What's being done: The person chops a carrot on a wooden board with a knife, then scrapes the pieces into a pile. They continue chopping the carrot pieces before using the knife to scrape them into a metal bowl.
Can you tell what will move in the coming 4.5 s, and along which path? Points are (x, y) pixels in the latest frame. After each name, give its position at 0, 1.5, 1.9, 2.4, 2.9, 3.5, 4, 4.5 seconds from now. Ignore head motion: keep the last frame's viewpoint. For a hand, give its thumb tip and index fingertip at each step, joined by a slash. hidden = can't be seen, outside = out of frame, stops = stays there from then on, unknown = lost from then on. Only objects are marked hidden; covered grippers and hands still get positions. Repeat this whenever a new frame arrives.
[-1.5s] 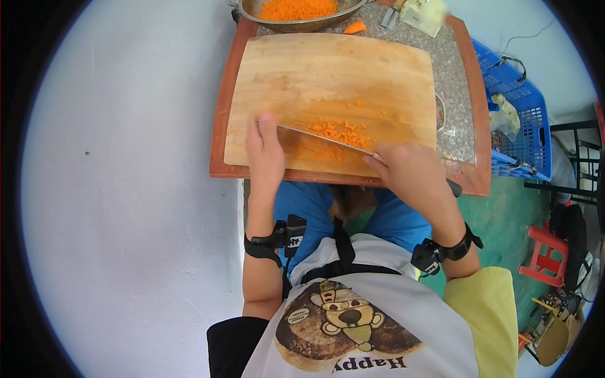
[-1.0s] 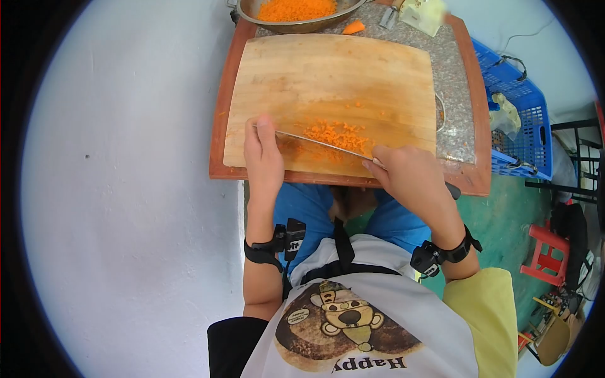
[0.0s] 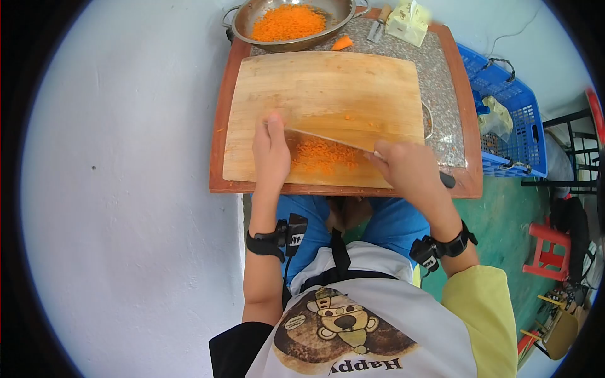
steel cleaver with black handle: (340, 145) (336, 116) (352, 120) (351, 120) (351, 126) (363, 107) (367, 96) (363, 104)
left hand: (272, 114)/(283, 123) (343, 181)/(294, 147) (368, 182)/(324, 143) unknown
right hand: (373, 155)/(387, 156) (363, 158)/(377, 168) (374, 159)/(387, 183) (375, 161)/(395, 182) (379, 170)/(397, 189) (382, 149)/(392, 171) (381, 141)/(394, 169) (381, 156)/(387, 174)

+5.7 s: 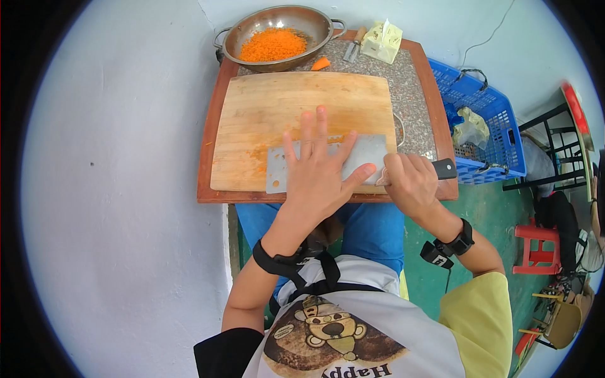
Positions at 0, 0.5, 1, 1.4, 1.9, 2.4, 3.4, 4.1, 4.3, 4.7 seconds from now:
steel cleaver with black handle: (350, 163) (347, 160) (380, 129) (345, 147) (321, 124) (327, 132) (292, 143) (304, 151) (308, 152) (310, 158)
left hand: (373, 170)/(350, 135) (322, 159)/(300, 135) (279, 145)/(277, 142) (263, 145)/(263, 142) (206, 157)/(204, 150) (262, 165)/(238, 156) (238, 146)/(252, 154) (242, 148)/(262, 157) (246, 146)/(267, 155) (253, 147)/(270, 159)
right hand: (391, 168)/(394, 171) (402, 168)/(401, 168) (415, 163)/(421, 162) (383, 177)/(388, 175) (359, 140)/(365, 139) (372, 144)/(374, 141) (326, 140)/(344, 135) (339, 150)/(356, 148) (344, 152)/(360, 150) (350, 161)/(367, 160)

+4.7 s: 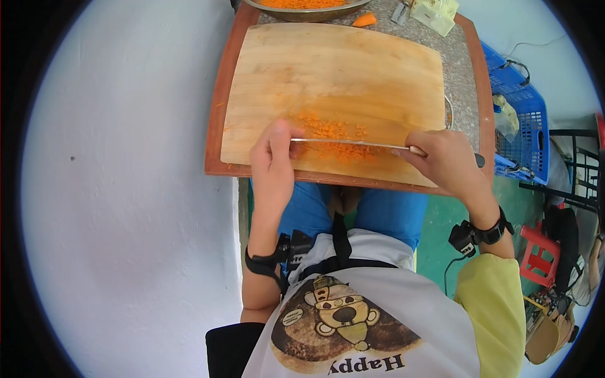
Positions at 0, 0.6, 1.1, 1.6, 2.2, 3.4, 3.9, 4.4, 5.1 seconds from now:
steel cleaver with black handle: (354, 143) (359, 156) (357, 155) (355, 157) (354, 157) (344, 153) (332, 150) (318, 149) (339, 143)
left hand: (280, 122)/(300, 137) (277, 129)/(303, 140) (279, 122)/(301, 138) (274, 124)/(299, 141) (272, 126)/(297, 141) (262, 124)/(287, 141) (250, 121)/(277, 136) (234, 127)/(262, 139) (259, 117)/(283, 134)
right hand: (400, 153)/(420, 154) (404, 166)/(419, 167) (400, 169)/(418, 169) (401, 171)/(416, 172) (398, 170)/(416, 172) (389, 166)/(404, 166) (378, 161)/(395, 162) (367, 159)/(384, 158) (387, 156)/(403, 157)

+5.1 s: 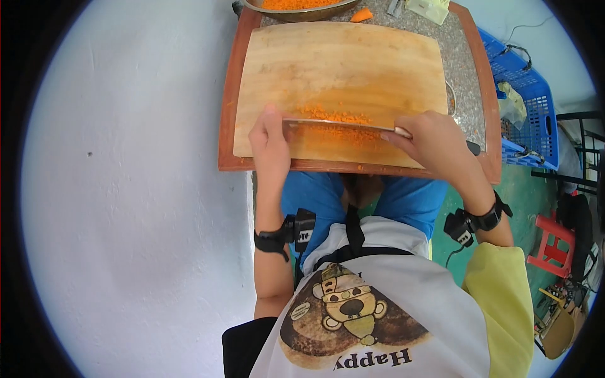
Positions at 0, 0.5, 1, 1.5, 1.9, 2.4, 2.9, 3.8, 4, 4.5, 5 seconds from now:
steel cleaver with black handle: (344, 128) (357, 134) (336, 132) (326, 114) (336, 112) (349, 126) (347, 113) (350, 129) (350, 117) (348, 106) (350, 125)
left hand: (267, 108)/(291, 124) (283, 108)/(305, 125) (259, 108)/(285, 122) (251, 97)/(274, 113) (262, 91)/(287, 107) (273, 100)/(298, 118) (268, 92)/(291, 111) (274, 104)/(296, 121) (275, 94)/(296, 113) (276, 77)/(298, 99) (271, 95)/(294, 115)
right hand: (391, 138)/(407, 139) (402, 148)/(420, 149) (383, 144)/(399, 145) (373, 124)/(390, 124) (385, 124)/(403, 126) (395, 139)/(413, 141) (393, 125)/(410, 127) (395, 140)/(411, 141) (398, 131)/(416, 134) (394, 121)/(410, 123) (395, 139)/(408, 140)

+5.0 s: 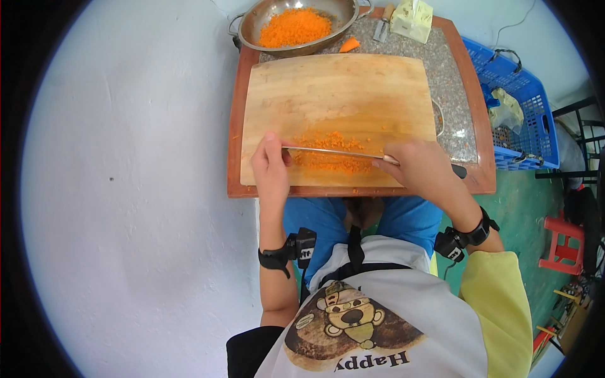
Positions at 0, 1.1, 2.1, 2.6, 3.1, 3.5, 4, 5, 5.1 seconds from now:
steel cleaver with black handle: (338, 153) (333, 143) (332, 167) (336, 166) (336, 168) (334, 169) (335, 174) (336, 170) (335, 161)
left hand: (269, 131)/(291, 147) (270, 125)/(288, 137) (264, 148)/(285, 157) (271, 147)/(289, 157) (271, 150)/(290, 160) (267, 153)/(286, 163) (267, 159)/(287, 168) (269, 149)/(287, 166) (268, 138)/(280, 156)
right hand: (379, 162)/(394, 162) (373, 155)/(390, 156) (378, 174)/(392, 173) (380, 173)/(394, 173) (380, 177)/(395, 177) (378, 180)/(394, 180) (379, 182)/(394, 180) (376, 177)/(391, 175) (374, 169)/(389, 166)

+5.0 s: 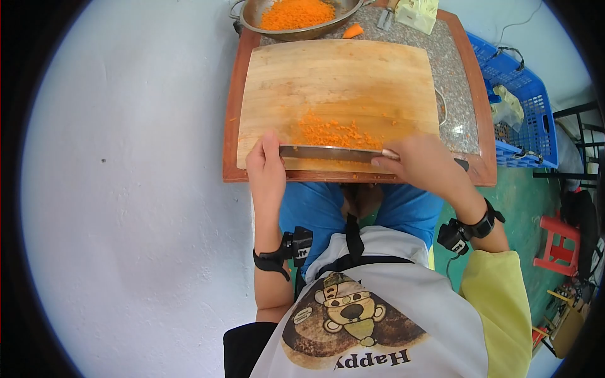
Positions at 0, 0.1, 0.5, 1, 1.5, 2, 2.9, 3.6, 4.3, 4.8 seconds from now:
steel cleaver with black handle: (337, 153) (337, 143) (338, 136) (337, 141) (333, 144) (332, 138) (346, 123) (336, 136) (340, 116) (330, 128)
left hand: (269, 129)/(287, 148) (268, 118)/(279, 138) (269, 114)/(286, 131) (268, 120)/(287, 135) (262, 127)/(284, 140) (260, 123)/(281, 136) (280, 99)/(293, 114) (268, 119)/(283, 133) (276, 92)/(287, 107) (260, 107)/(281, 120)
right hand: (379, 162)/(394, 160) (378, 153)/(392, 151) (380, 143)/(394, 143) (381, 148)/(396, 148) (377, 151)/(393, 151) (374, 145)/(389, 143) (388, 135)/(403, 135) (379, 148)/(393, 147) (384, 130)/(399, 130) (374, 137)/(390, 137)

